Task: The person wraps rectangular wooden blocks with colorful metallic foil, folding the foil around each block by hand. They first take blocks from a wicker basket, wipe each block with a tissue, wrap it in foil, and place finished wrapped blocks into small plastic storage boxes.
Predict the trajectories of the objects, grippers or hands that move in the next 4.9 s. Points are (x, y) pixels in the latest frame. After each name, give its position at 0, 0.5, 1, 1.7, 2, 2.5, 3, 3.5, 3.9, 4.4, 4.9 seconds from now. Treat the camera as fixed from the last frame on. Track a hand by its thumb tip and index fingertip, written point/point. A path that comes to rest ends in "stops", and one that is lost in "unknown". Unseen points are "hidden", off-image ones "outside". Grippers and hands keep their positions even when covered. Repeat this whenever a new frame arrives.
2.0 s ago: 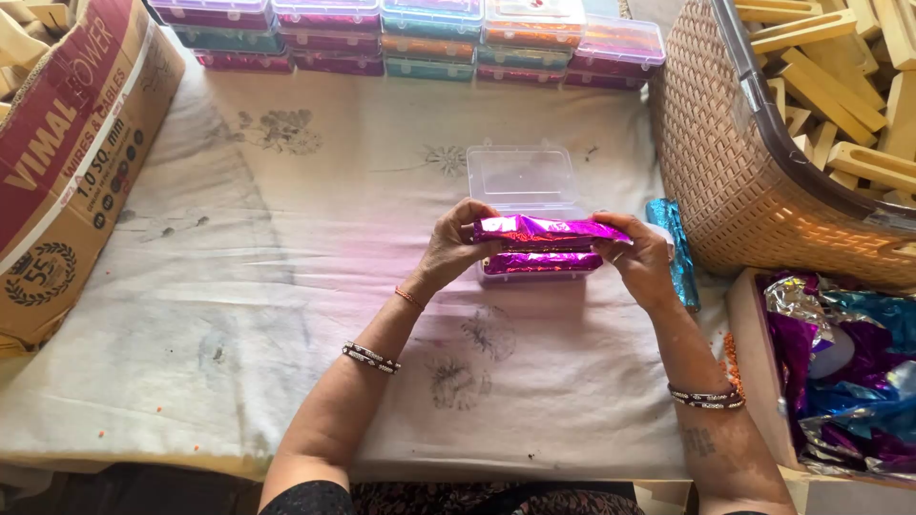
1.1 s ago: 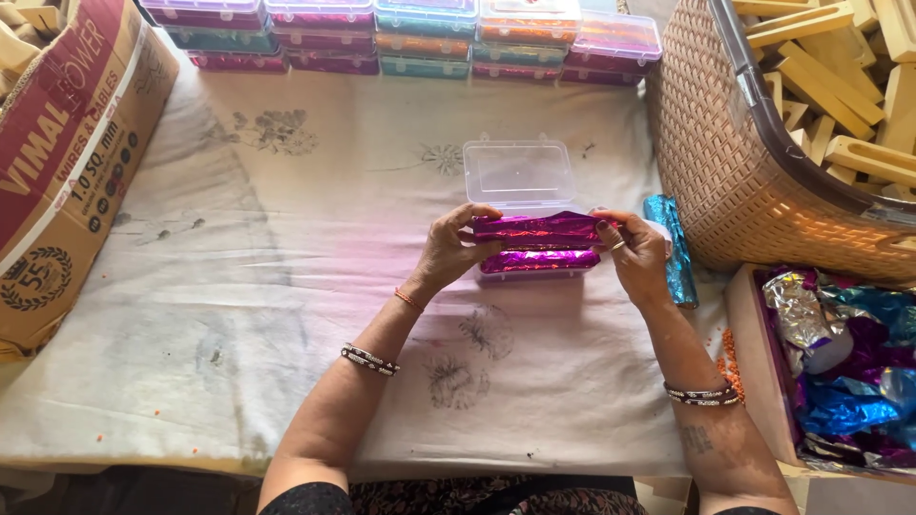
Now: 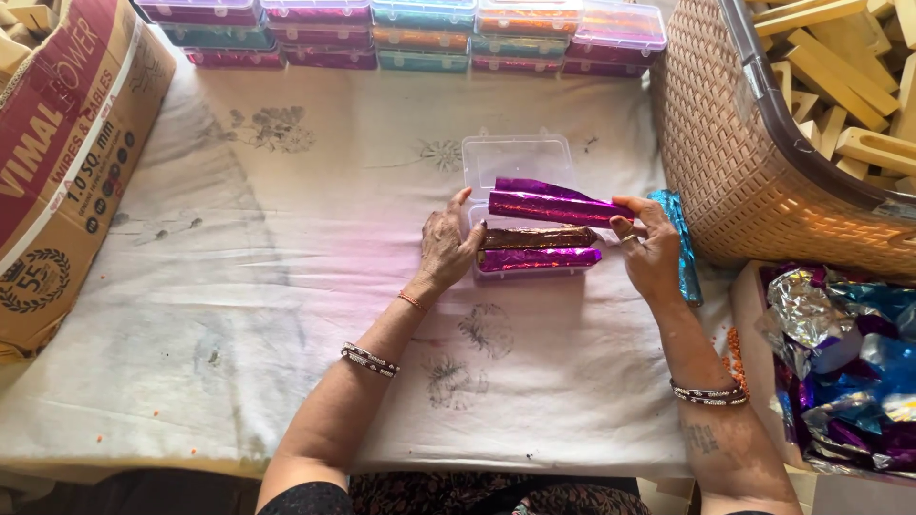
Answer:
magenta foil-wrapped block: (555, 207) (540, 228) (539, 234) (538, 235) (536, 236) (534, 235) (534, 236) (534, 234) (533, 235) (524, 244) (529, 248)
left hand: (481, 224)/(466, 188) (489, 244)/(488, 198) (491, 228)/(497, 220) (491, 232)/(494, 225) (490, 231)/(492, 226) (490, 230)/(498, 217) (487, 230)/(493, 207) (483, 222)/(474, 192) (482, 226)/(471, 188) (479, 216)/(466, 186) (471, 211)/(475, 206)
right hand: (610, 215)/(614, 196) (593, 230)/(590, 215) (586, 236)/(583, 224) (585, 236)/(582, 223) (583, 235)/(581, 223) (581, 234)/(579, 224) (580, 237)/(579, 226) (582, 236)/(584, 216) (581, 238)/(579, 226) (572, 244)/(569, 231) (588, 228)/(584, 215)

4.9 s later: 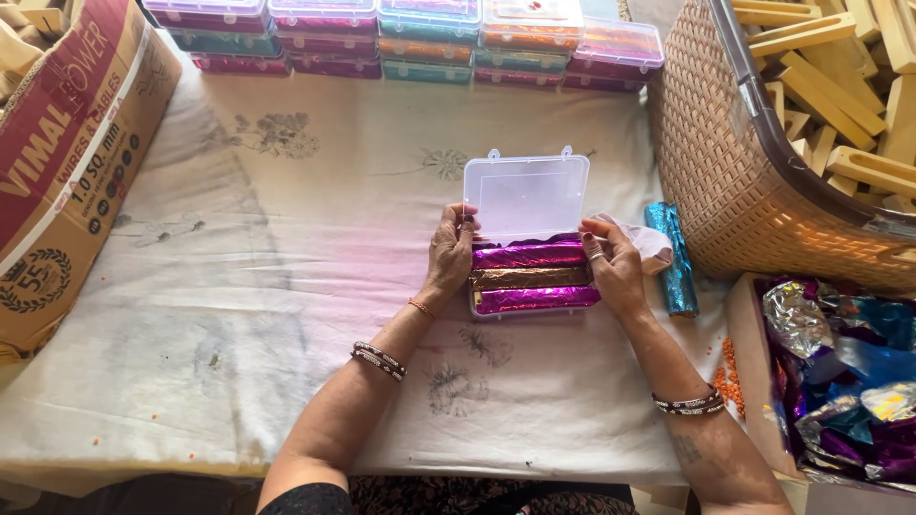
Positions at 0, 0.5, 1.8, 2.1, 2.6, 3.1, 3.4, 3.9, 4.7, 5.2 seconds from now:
left hand: (470, 217)/(474, 212) (469, 216)/(472, 211) (488, 247)/(496, 219) (485, 236)/(486, 205) (476, 221)/(472, 200) (488, 243)/(487, 214) (487, 240)/(484, 216) (482, 233)/(479, 214) (483, 233)/(483, 217) (483, 229)/(478, 209)
right hand: (586, 236)/(582, 223) (573, 241)/(572, 236) (613, 232)/(577, 231) (571, 254)/(569, 227) (576, 242)/(575, 225) (598, 248)/(581, 230) (587, 241)/(582, 231) (585, 242)/(579, 238) stops

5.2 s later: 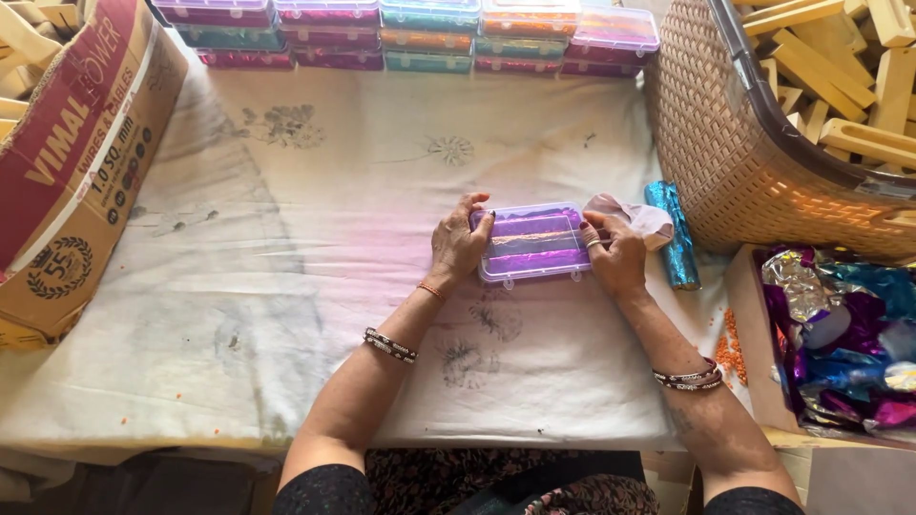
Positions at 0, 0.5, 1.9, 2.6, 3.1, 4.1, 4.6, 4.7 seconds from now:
magenta foil-wrapped block: (531, 225) (527, 225) (527, 186) (520, 189) (526, 184) (537, 192) stops
clear plastic box with hinged lid: (534, 242) (532, 243) (528, 204) (524, 208) (527, 202) (540, 210) stops
left hand: (489, 213)/(484, 193) (484, 214)/(478, 211) (486, 207)/(463, 172) (496, 211)/(466, 176) (480, 206)/(463, 171) (526, 252)/(513, 201) stops
right hand: (584, 225)/(587, 214) (551, 261)/(559, 221) (572, 232)/(590, 187) (550, 246)/(565, 200) (594, 215)/(598, 188) (602, 209)/(591, 195) (595, 208)/(592, 195) (594, 210)/(593, 195)

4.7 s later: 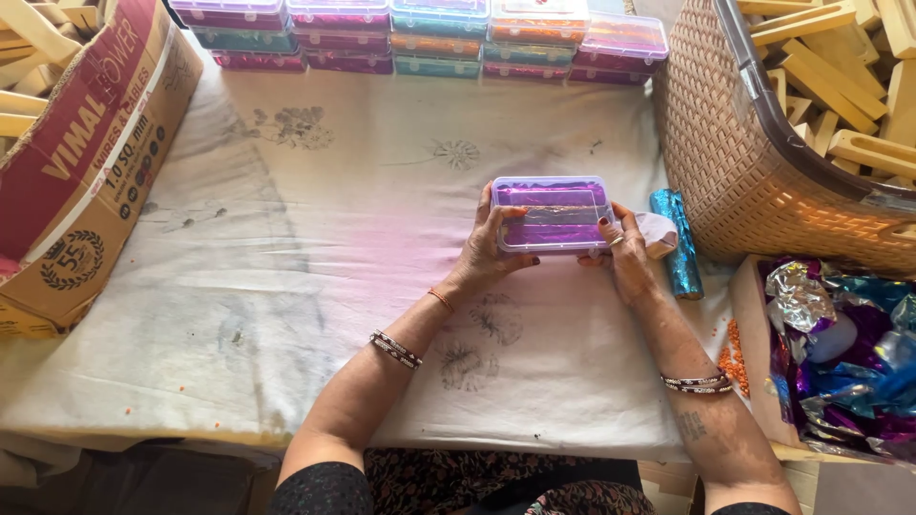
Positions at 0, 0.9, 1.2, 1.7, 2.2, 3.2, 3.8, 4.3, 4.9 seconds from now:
magenta foil-wrapped block: (548, 197) (558, 196) (552, 194) (564, 160) (644, 6) outside hidden hidden hidden
clear plastic box with hinged lid: (552, 215) (562, 211) (558, 205) (568, 168) (644, 9) (639, 3) (637, 27) (633, 17) (627, 23)
left hand: (538, 262)/(527, 210) (534, 261)/(517, 189) (531, 252)/(518, 195) (532, 242)/(498, 181) (531, 237)/(523, 189) (532, 239)/(535, 212) (534, 236)/(537, 221) (534, 236)/(536, 226) (533, 241)/(536, 229)
right hand: (604, 217)/(603, 202) (620, 217)/(612, 207) (610, 216)/(603, 204) (611, 180)/(608, 176) (666, 33)/(713, 30) (666, 4)/(704, 17) (671, 36)/(662, 70) (626, 35)/(623, 59) (548, 124)/(564, 105)

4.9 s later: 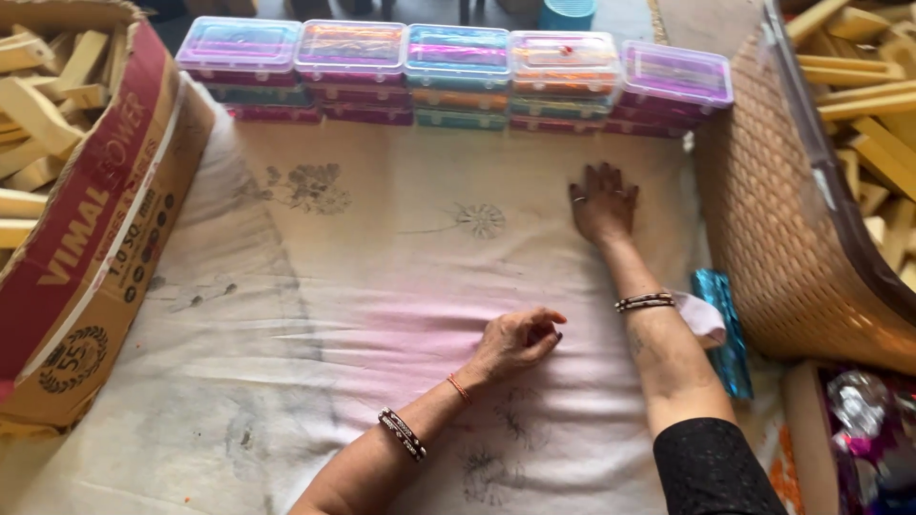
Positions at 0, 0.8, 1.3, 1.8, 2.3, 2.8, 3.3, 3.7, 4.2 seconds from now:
left hand: (557, 335)/(560, 319) (514, 318)/(519, 297) (517, 327)/(523, 308) (519, 328)/(525, 312) (520, 330)/(525, 313) (522, 332)/(529, 314) (528, 332)/(534, 315) (534, 331)/(539, 315) (535, 338)/(539, 322)
right hand: (573, 187)/(591, 166) (509, 415)/(521, 358) (754, 501)/(760, 477) (760, 485)/(768, 477) outside outside outside outside outside

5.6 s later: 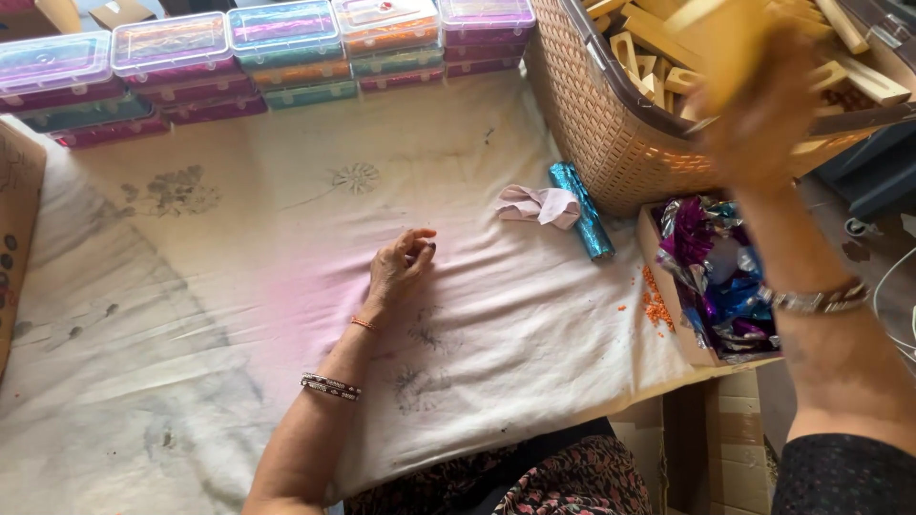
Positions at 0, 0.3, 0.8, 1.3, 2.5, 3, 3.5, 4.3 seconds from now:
pair of slotted wooden blocks: (727, 43) (488, 251) (484, 261) stops
pair of slotted wooden blocks: hidden hidden hidden hidden (742, 68) (732, 58) (775, 2) (523, 107)
left hand: (429, 246)/(429, 232) (412, 231)/(421, 223) (419, 234)/(424, 223) (436, 245)/(434, 227) (441, 251)/(441, 240) (444, 249)/(443, 239) (445, 248)/(444, 243) (437, 248)/(437, 240)
right hand: (697, 88)/(760, 23) (504, 271)/(495, 219) (731, 46)/(725, 43) (764, 125)/(733, 102) (703, 113)/(712, 74) (703, 105)/(716, 84) (755, 57)/(756, 40) (553, 173)/(540, 157)

